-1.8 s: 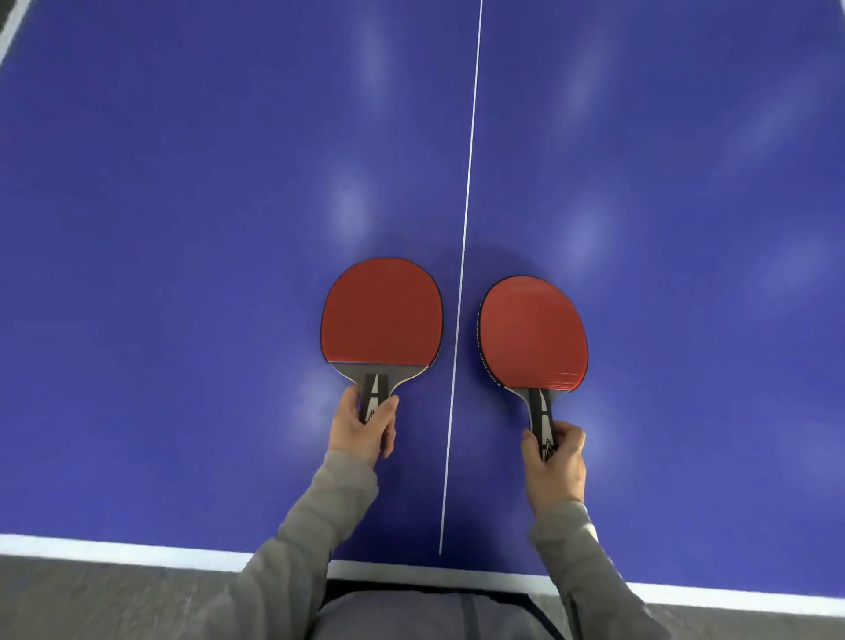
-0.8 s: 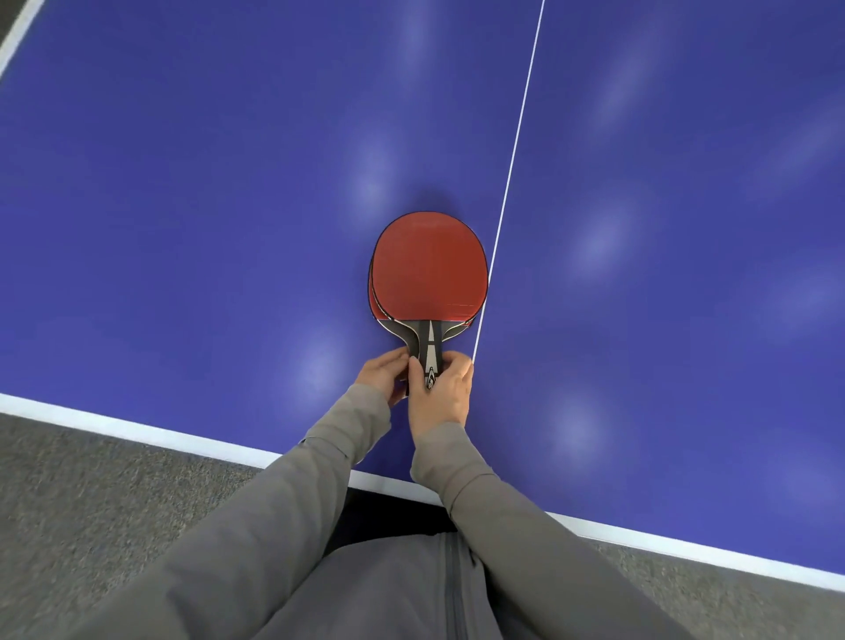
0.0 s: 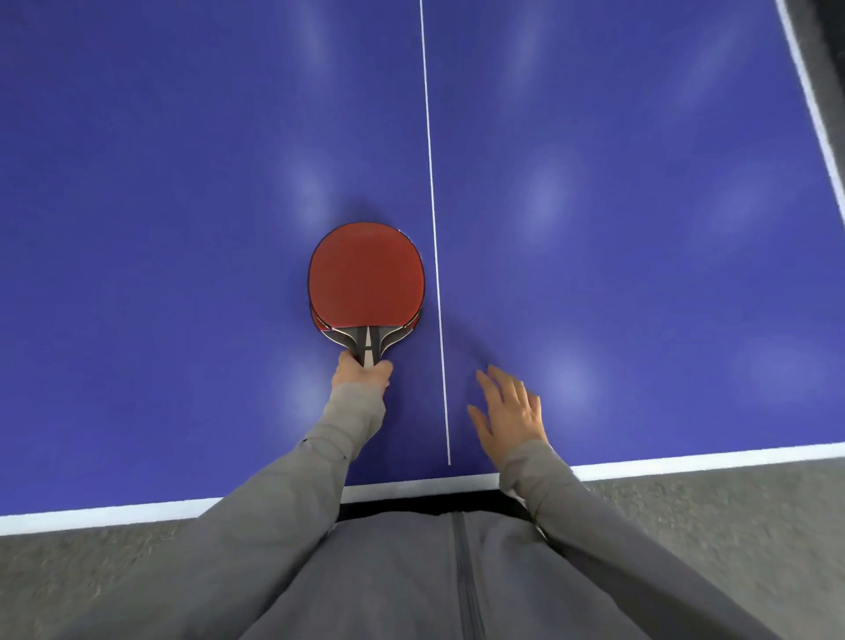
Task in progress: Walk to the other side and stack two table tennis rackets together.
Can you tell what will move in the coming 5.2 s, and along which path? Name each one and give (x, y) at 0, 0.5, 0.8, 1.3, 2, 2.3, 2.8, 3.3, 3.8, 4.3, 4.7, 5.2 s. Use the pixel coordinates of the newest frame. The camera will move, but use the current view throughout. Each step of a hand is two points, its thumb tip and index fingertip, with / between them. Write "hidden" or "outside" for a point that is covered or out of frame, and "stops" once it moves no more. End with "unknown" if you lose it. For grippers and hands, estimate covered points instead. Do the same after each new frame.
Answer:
red table tennis racket: (367, 285) (486, 324) (611, 407) (820, 570) outside outside outside outside outside outside outside outside
red table tennis racket: (366, 300) (475, 333) (589, 409) (782, 560) outside outside outside outside outside outside outside outside
left hand: (382, 364)/(373, 360) (453, 402)/(450, 394) (550, 479)/(553, 472) (723, 611)/(725, 599) outside outside outside outside outside outside outside outside
right hand: (472, 401)/(481, 366) (547, 452)/(564, 427) (613, 526)/(624, 511) outside outside outside outside outside outside outside outside outside

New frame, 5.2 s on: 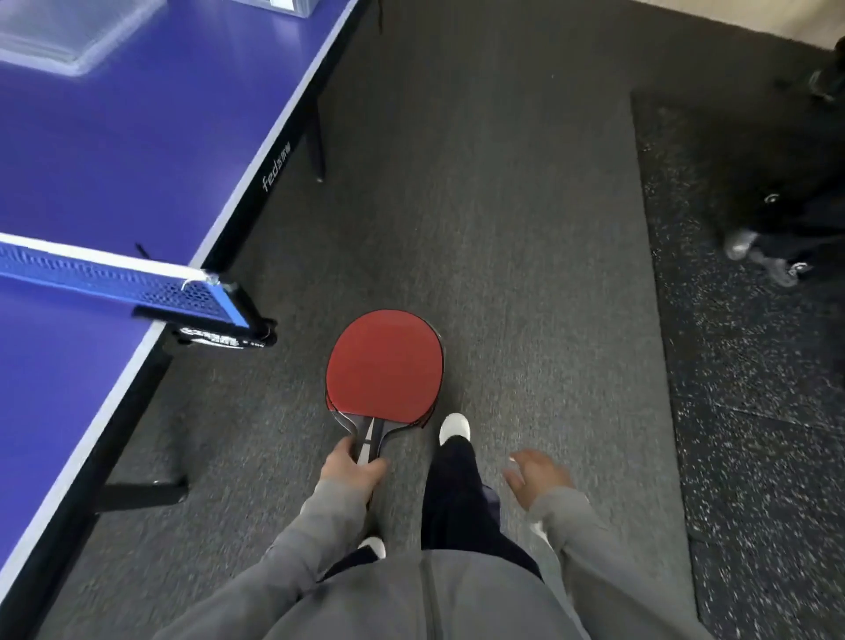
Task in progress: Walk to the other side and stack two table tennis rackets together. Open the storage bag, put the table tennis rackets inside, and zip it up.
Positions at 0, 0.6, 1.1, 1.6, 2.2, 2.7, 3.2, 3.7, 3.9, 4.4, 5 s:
red table tennis racket: (383, 375) (355, 208) (232, 138) (121, 163) (35, 205) (37, 215) (34, 207) (45, 204) stops
red table tennis racket: (384, 387) (359, 226) (242, 158) (137, 183) (57, 225) (62, 233) (59, 226) (68, 224) stops
left hand: (383, 460)/(372, 447) (390, 267)/(383, 265) (287, 180)/(283, 180) (195, 179)/(196, 186) (118, 223)/(118, 229) (115, 232)/(111, 246) (124, 217)/(101, 247) (202, 147)/(154, 157) (246, 74)/(201, 79) outside outside
right hand: (505, 470)/(510, 454) (474, 256)/(477, 252) (383, 170)/(385, 167) (277, 119)/(271, 117) (191, 127)/(180, 118) (197, 146)/(180, 128) (196, 136)/(178, 117) (266, 67)/(254, 48) (319, 32)/(311, 13) outside outside

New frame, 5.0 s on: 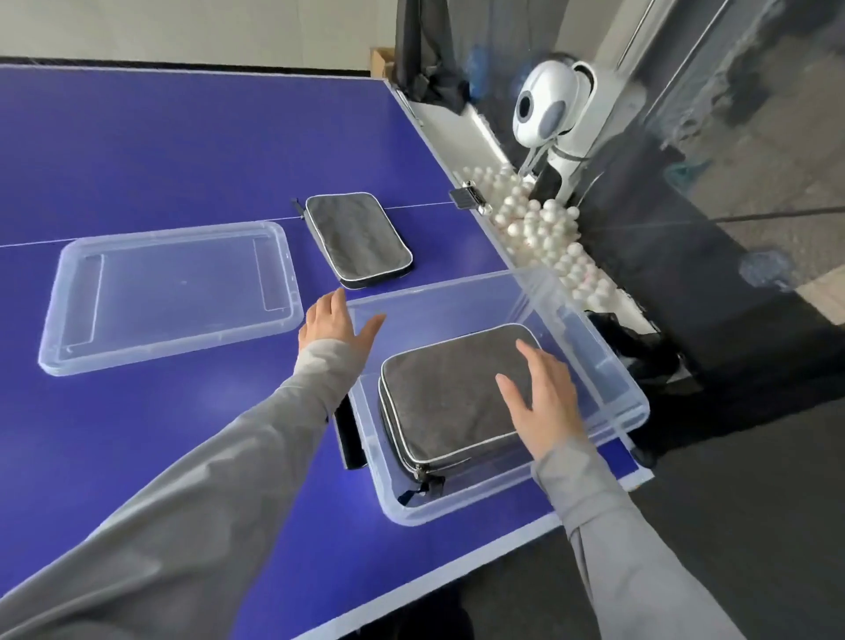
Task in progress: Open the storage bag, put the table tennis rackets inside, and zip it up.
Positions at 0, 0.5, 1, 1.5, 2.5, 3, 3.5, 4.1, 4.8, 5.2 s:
gray zippered racket bag with white piping: (357, 238) (357, 238) (356, 234) (374, 211) outside outside outside outside outside outside
left hand: (378, 311)/(337, 287) (378, 294)/(350, 320) (379, 297)/(348, 313) (372, 288)/(347, 310) outside outside outside outside outside outside
right hand: (501, 375)/(516, 341) (433, 242)/(438, 232) (387, 257)/(412, 255) (415, 215)/(426, 205) outside outside outside outside outside outside

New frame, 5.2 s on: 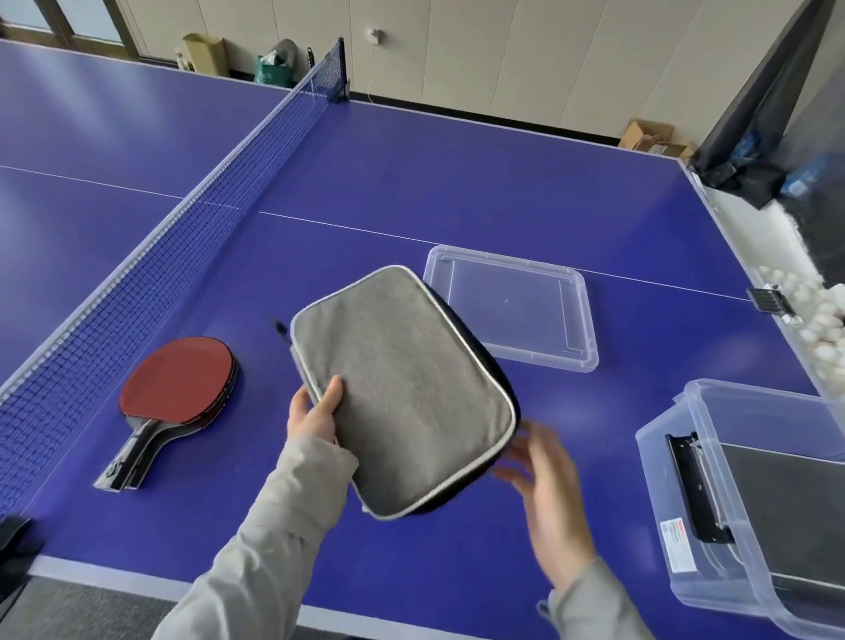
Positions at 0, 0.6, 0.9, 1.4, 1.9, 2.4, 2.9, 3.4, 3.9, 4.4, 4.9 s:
red table tennis racket: (173, 389) (173, 389) (173, 389) (173, 389) (173, 389) (173, 389) (181, 390) (185, 379) (378, 397) (436, 430) (432, 429)
red table tennis racket: (182, 402) (182, 402) (182, 402) (182, 402) (182, 402) (182, 402) (184, 400) (189, 390) (380, 409) (437, 440) (432, 440)
gray zippered racket bag with white piping: (401, 389) (465, 411) (453, 433) (374, 443) (372, 447) stops
left hand: (341, 378)/(330, 379) (501, 429)/(477, 399) (438, 431)/(429, 402) (267, 454)/(262, 419) (275, 452)/(254, 410) (174, 444)/(114, 413) (157, 460)/(138, 458) (173, 453)/(152, 471) (371, 473)/(353, 473) (433, 502)/(413, 496) (440, 496)/(408, 492)
right hand: (533, 423)/(502, 425) (504, 433)/(493, 412) (472, 456)/(471, 431) (471, 475)/(477, 460) (462, 490)/(491, 470) (461, 499)/(497, 474) (462, 511)/(491, 482) (464, 511)/(491, 480) stops

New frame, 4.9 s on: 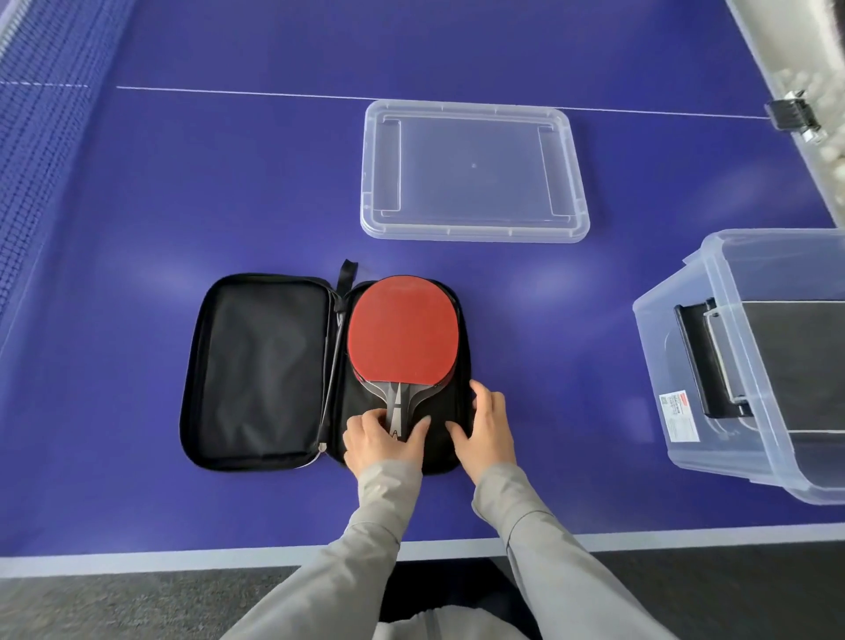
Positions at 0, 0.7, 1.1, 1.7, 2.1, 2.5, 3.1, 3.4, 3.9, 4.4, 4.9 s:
gray zippered racket bag with white piping: (329, 375) (327, 368) (391, 368) (412, 375) (415, 375) (421, 376) (436, 330) (425, 320) (408, 321) (405, 340) (386, 353)
left hand: (420, 414)/(386, 414) (190, 447)/(174, 407) (429, 499)/(445, 436) (372, 369)/(335, 353) (388, 362)/(374, 367) (405, 359)/(380, 343) (416, 326)/(382, 337) (409, 317)/(371, 329) (384, 311)/(351, 319) (369, 330)/(346, 313) (343, 342)/(334, 297)
right hand: (451, 418)/(472, 379) (461, 427)/(476, 388) (470, 341)/(457, 355) (468, 366)/(487, 341) (482, 369)/(483, 341) (490, 365)/(492, 337) (426, 434)/(464, 439) (458, 427)/(462, 431) (497, 426)/(500, 437) (529, 373)/(527, 373) (489, 328)/(485, 325)

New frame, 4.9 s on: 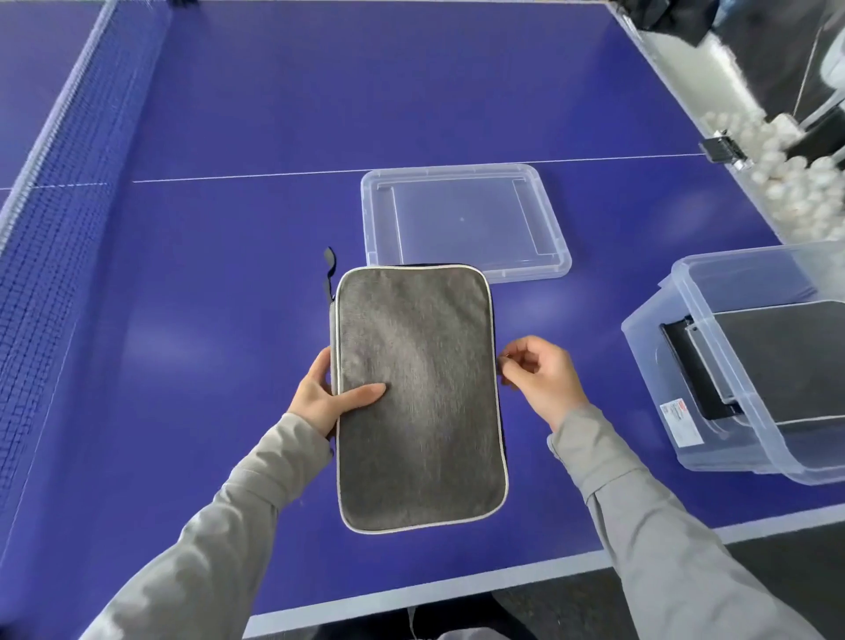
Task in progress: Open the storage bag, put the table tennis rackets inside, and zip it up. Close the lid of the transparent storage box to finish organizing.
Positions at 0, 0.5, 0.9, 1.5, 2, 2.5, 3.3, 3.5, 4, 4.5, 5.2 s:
gray zippered racket bag with white piping: (419, 397) (378, 435) (360, 433) (334, 413) (346, 326) (545, 370) outside outside outside (821, 356) outside
left hand: (386, 392)/(367, 352) (370, 435)/(367, 364) (365, 428)/(376, 359) (324, 404)/(309, 351) (326, 343)/(305, 335) (339, 312)/(384, 313) outside outside/(838, 310) (820, 364)/(759, 315) (775, 382)/(696, 340) (830, 353)/(748, 319)
right hand: (506, 364)/(503, 362) (492, 344)/(495, 342) (452, 331)/(453, 331) (424, 333)/(435, 306) (411, 363)/(450, 348) (675, 424)/(675, 392) outside outside outside outside outside

